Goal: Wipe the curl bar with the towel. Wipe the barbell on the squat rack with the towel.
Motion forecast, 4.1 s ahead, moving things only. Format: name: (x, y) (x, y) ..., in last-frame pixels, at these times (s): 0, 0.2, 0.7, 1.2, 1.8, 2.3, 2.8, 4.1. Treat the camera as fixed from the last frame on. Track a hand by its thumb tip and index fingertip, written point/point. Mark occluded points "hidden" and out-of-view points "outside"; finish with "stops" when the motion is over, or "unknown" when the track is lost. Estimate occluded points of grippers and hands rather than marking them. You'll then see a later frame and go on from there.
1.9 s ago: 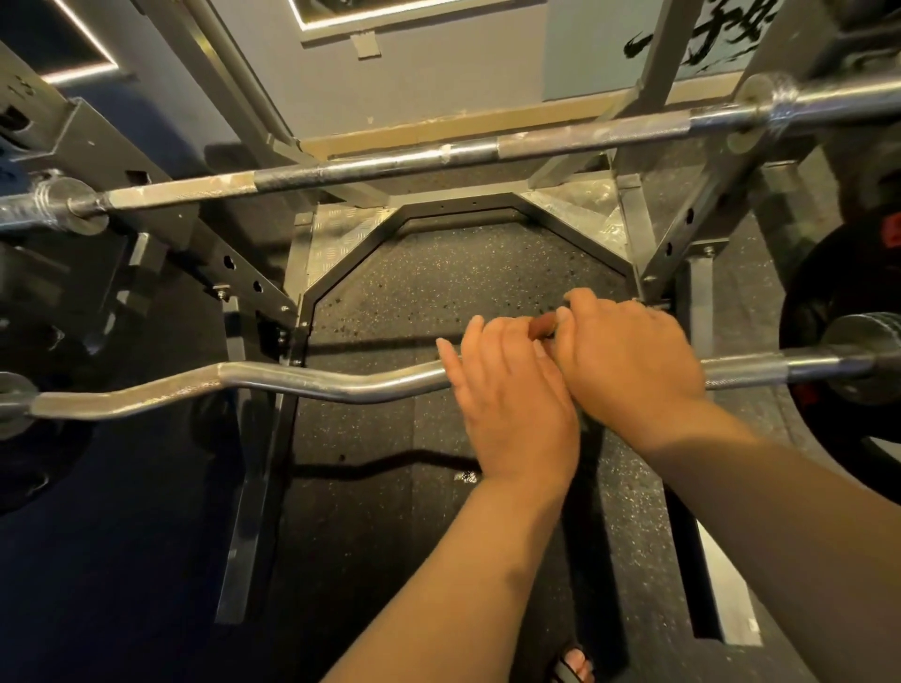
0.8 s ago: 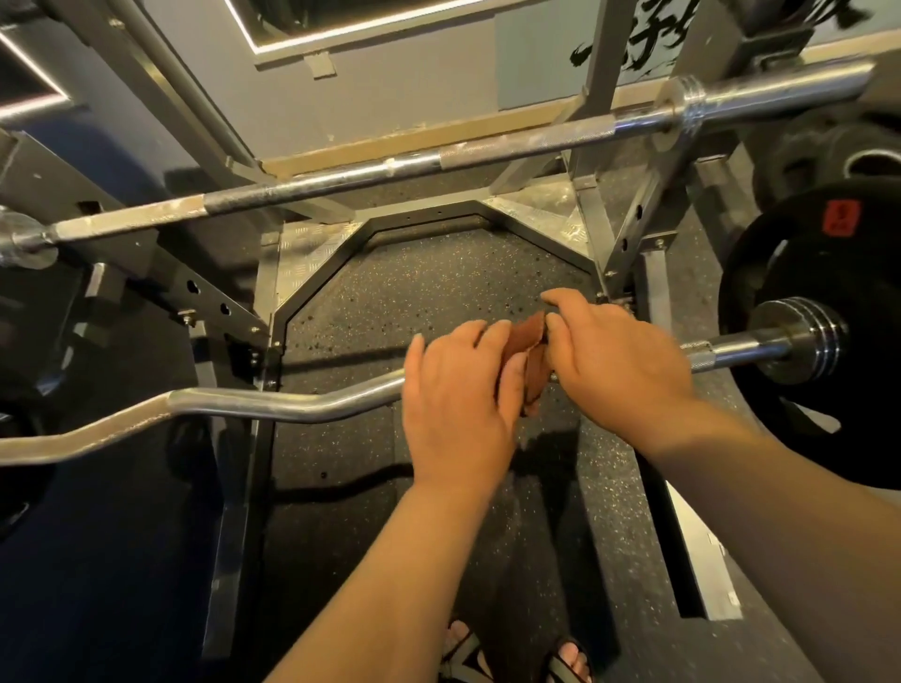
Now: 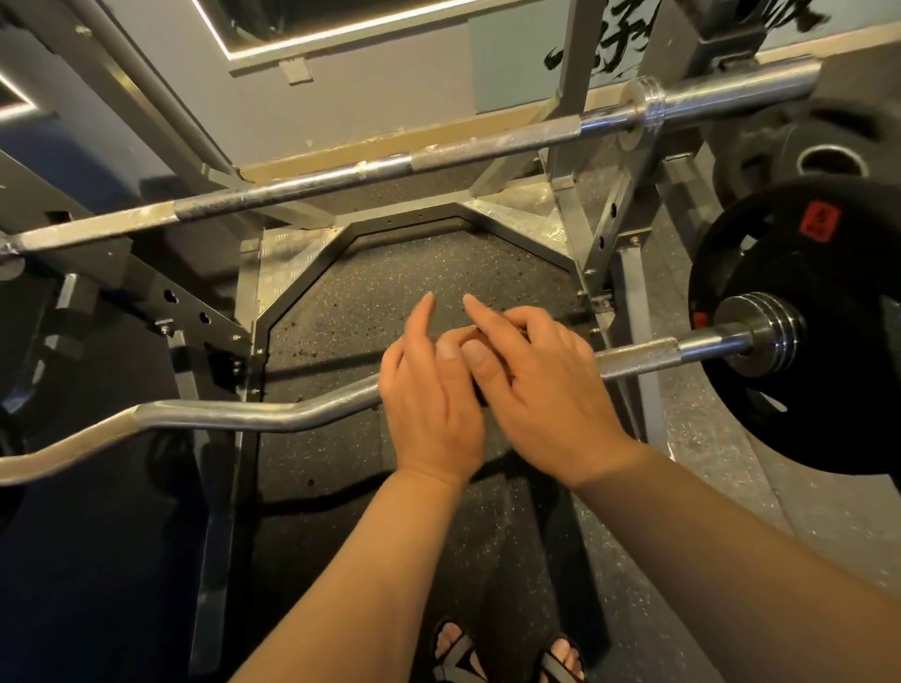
small reddish-brown towel: (472, 339) (492, 354) (544, 363) (627, 340) (622, 353) (556, 342) (569, 248) outside
left hand: (445, 338)/(477, 330) (443, 340)/(461, 311) (476, 341)/(491, 354) (519, 345)/(520, 354) (531, 351)/(531, 353) (550, 333)/(554, 318) (579, 331)/(648, 199) outside
right hand: (475, 346)/(465, 302) (488, 368)/(498, 348) (527, 364)/(537, 348) (619, 366)/(616, 349) (634, 372)/(624, 354) (566, 335)/(550, 317) (637, 248)/(567, 280) outside

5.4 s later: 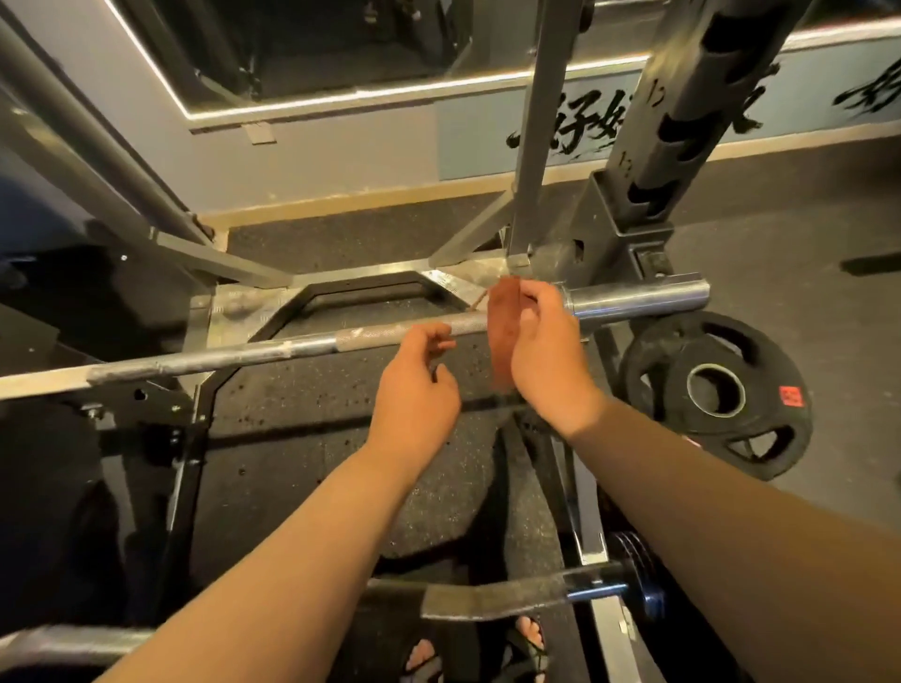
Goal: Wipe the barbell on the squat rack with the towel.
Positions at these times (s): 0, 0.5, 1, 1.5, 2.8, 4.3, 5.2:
small reddish-brown towel: (504, 330) (491, 300) (593, 293) (578, 284) (646, 289) (602, 296) (596, 295)
left hand: (436, 372)/(450, 332) (467, 331)/(485, 289) (553, 284)/(566, 268) (560, 281)/(557, 299) (566, 289)/(555, 293) (570, 293)/(561, 302) (582, 284)/(567, 293)
right hand: (530, 306)/(514, 277) (502, 321)/(493, 295) (598, 313)/(601, 285) (592, 264)/(580, 275) (664, 282)/(659, 268) (620, 297)/(611, 271) (613, 302)/(601, 268)

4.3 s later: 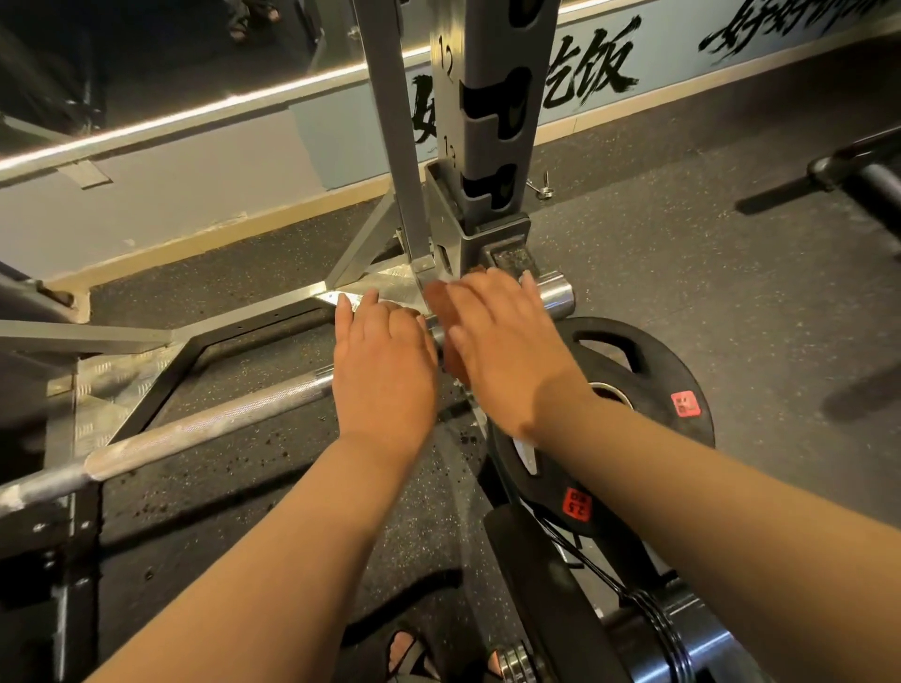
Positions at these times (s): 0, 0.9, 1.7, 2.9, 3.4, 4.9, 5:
small reddish-brown towel: (446, 324) (435, 327) (401, 316) (404, 318) (416, 332) (450, 328) (439, 320)
left hand: (407, 328)/(406, 337) (410, 318)/(410, 326) (384, 315)/(399, 320) (385, 318)/(404, 337) (380, 317)/(398, 340) (366, 339)/(373, 324) (346, 348)/(352, 321)
right hand: (463, 324)/(454, 289) (453, 335)/(437, 289) (424, 348)/(410, 310) (419, 337)/(410, 311) (437, 348)/(418, 305) (452, 321)/(443, 308) (437, 289)/(437, 294)

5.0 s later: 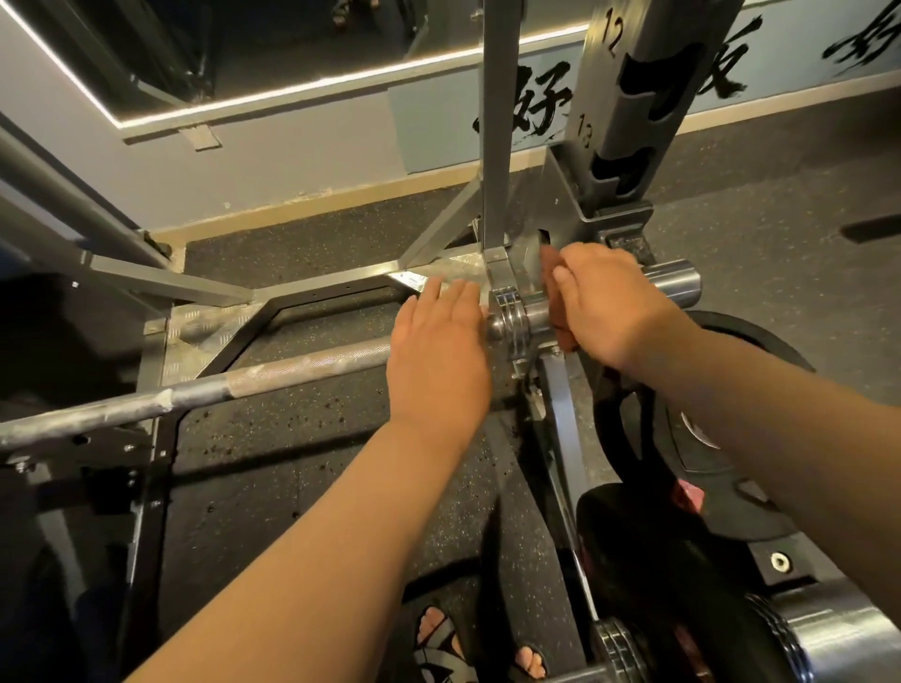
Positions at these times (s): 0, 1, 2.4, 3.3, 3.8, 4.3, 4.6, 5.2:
small reddish-brown towel: (556, 296) (483, 302) (458, 301) (457, 296) (450, 297) (443, 298) (384, 315) (387, 312)
left hand: (468, 310)/(471, 286) (485, 338)/(467, 304) (477, 363)/(467, 318) (481, 338)/(477, 306) (478, 333)/(469, 300) (472, 339)/(468, 301) (402, 336)/(395, 321) (436, 343)/(421, 315)
right hand: (562, 263)/(556, 270) (513, 293)/(497, 277) (518, 294)/(502, 278) (514, 297)/(500, 283) (514, 293)/(499, 282) (513, 297)/(501, 284) (482, 292)/(492, 291) (437, 314)/(453, 301)

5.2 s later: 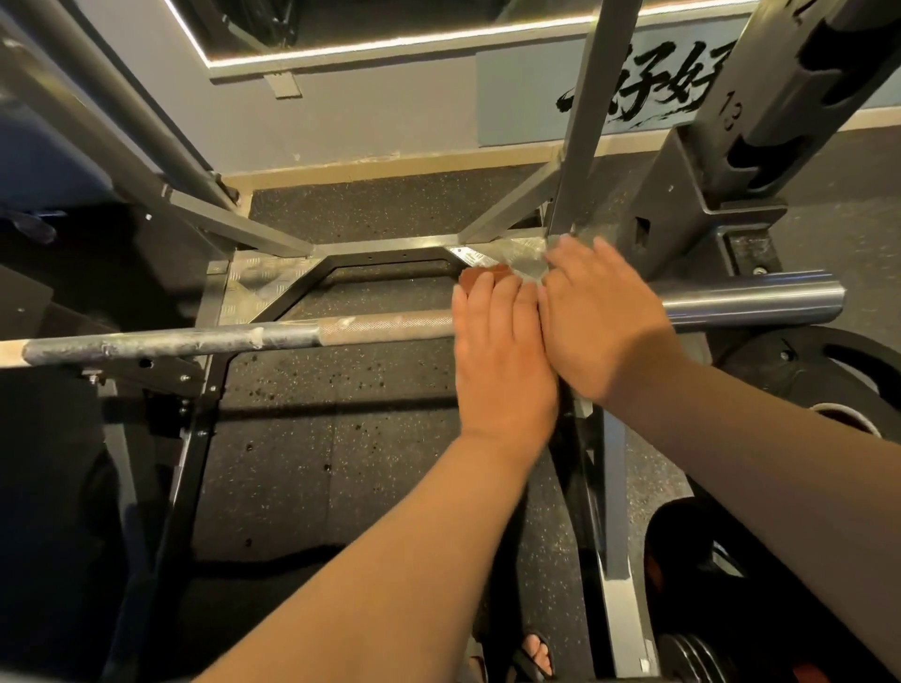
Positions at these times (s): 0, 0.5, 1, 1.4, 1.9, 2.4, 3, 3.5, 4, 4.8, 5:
small reddish-brown towel: (486, 280) (434, 284) (422, 285) (430, 302) (439, 322) (367, 288) (347, 298) (361, 298) (374, 297) (419, 308) (361, 299)
left hand: (532, 320)/(519, 289) (480, 319)/(471, 293) (461, 330)/(456, 295) (425, 285)/(425, 311) (425, 313)/(421, 306) (386, 327)/(385, 302) (354, 315)/(354, 301) (382, 329)/(377, 302) (379, 304)/(363, 300) (411, 326)/(407, 298) (369, 315)/(364, 302)
right hand: (540, 290)/(550, 279) (523, 290)/(547, 313) (499, 302)/(526, 290) (484, 291)/(504, 320) (463, 289)/(481, 308) (469, 291)/(490, 321) (471, 286)/(489, 319) (473, 281)/(488, 322) (472, 283)/(488, 320) stops

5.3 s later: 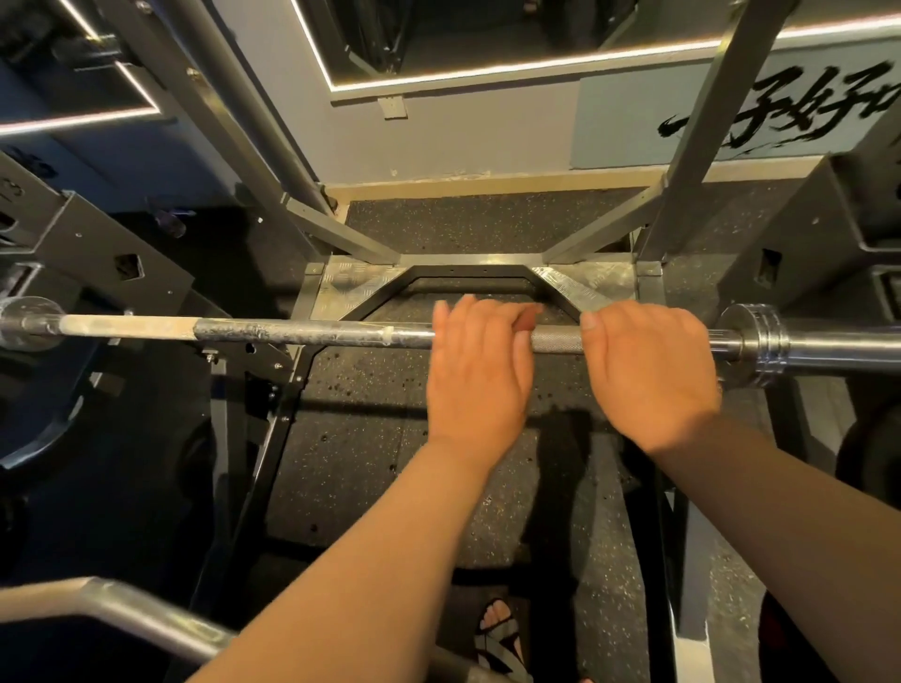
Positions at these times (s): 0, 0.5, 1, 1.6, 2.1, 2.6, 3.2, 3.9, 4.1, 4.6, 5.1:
small reddish-brown towel: (522, 318) (520, 318) (499, 313) (514, 322) (499, 318) (511, 321) (584, 338) (638, 295) (602, 334) (575, 330) (574, 331)
left hand: (513, 332)/(514, 316) (519, 328)/(517, 317) (497, 321)/(496, 314) (516, 339)/(517, 309) (463, 317)/(475, 287) (476, 329)/(493, 312) (483, 327)/(494, 320) (482, 326)/(489, 321) (483, 325)/(488, 322) (482, 326)/(488, 324) (466, 354)/(490, 321)
right hand: (598, 304)/(606, 337) (593, 312)/(601, 343) (594, 310)/(598, 341) (597, 310)/(610, 288) (488, 366)/(498, 303) (513, 333)/(526, 317) (614, 318)/(619, 323) (643, 319)/(641, 291) (627, 345)/(597, 326) (594, 339)/(601, 305) (589, 324)/(596, 312)

